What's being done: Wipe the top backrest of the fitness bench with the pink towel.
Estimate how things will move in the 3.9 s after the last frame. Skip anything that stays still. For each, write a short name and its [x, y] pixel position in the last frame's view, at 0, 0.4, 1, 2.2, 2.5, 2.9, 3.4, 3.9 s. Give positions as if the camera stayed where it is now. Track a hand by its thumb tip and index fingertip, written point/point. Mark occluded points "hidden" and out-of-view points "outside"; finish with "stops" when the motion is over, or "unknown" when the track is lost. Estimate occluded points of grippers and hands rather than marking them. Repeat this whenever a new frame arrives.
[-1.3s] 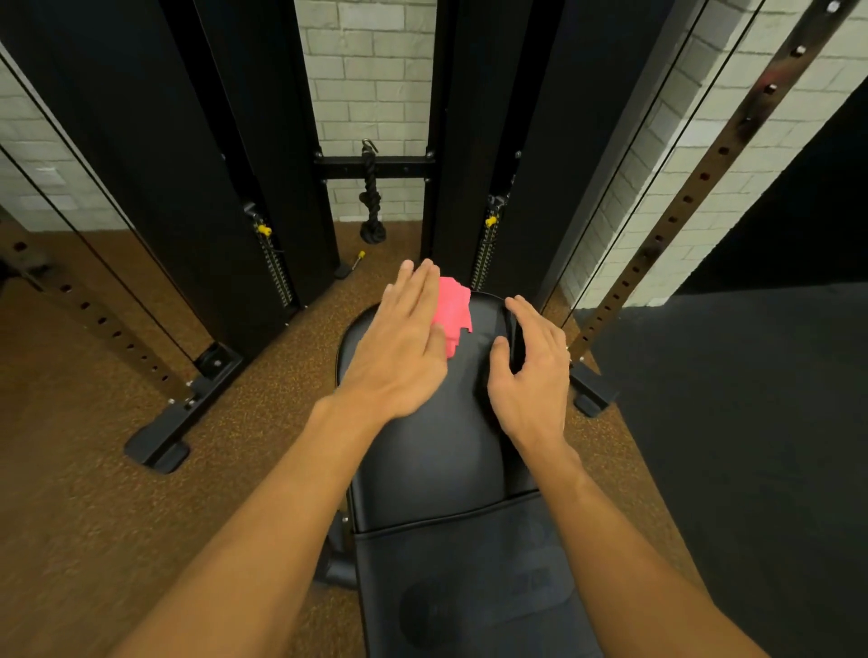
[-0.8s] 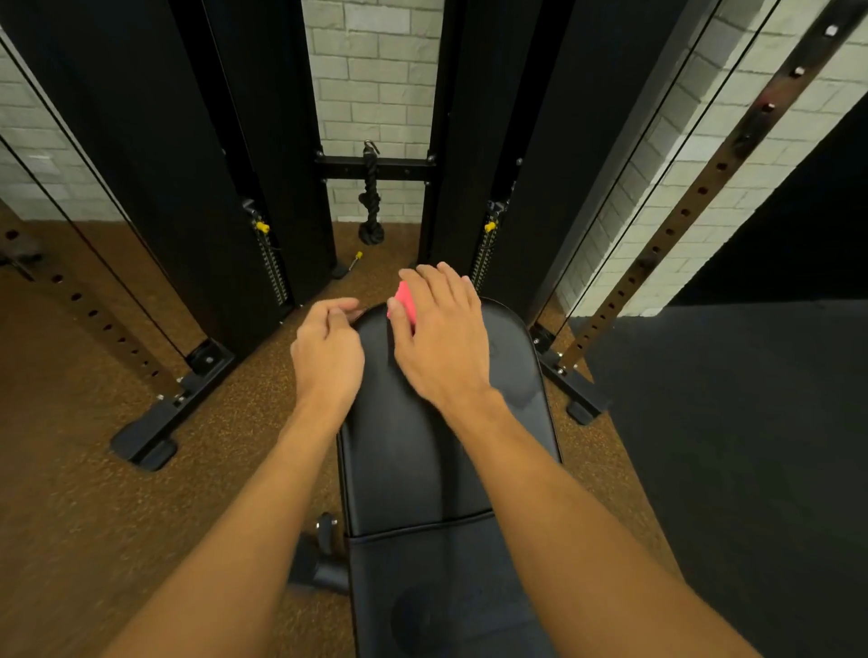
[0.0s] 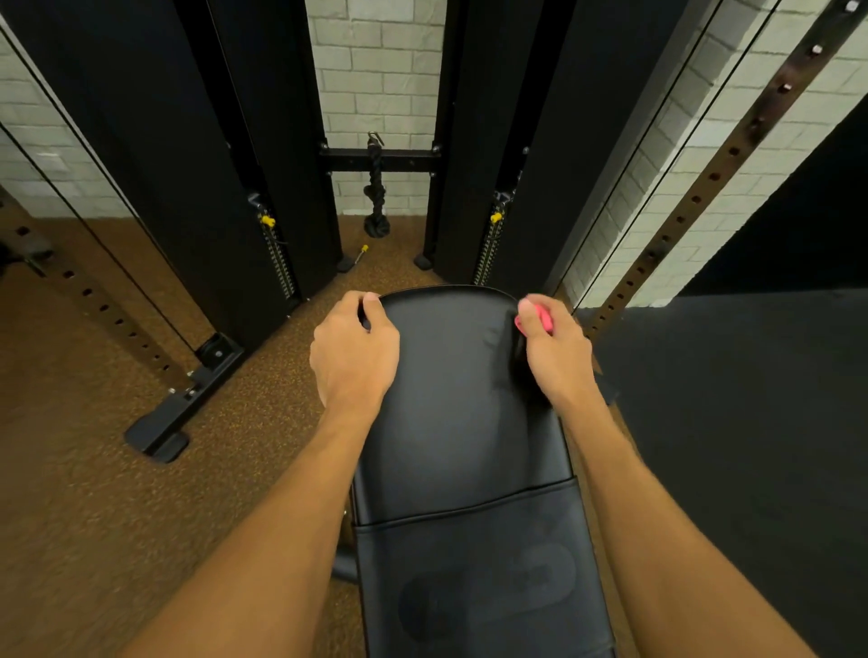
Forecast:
pink towel: [538, 319] [557, 384] [462, 392] [498, 567] outside outside outside outside
left hand: [363, 295]/[376, 298] [364, 295]/[375, 296] [364, 298]/[376, 304] [337, 457]/[355, 436] outside outside outside outside
right hand: [528, 303]/[524, 295] [551, 372]/[562, 354] [467, 406]/[464, 355] [500, 574]/[519, 517] outside outside outside outside

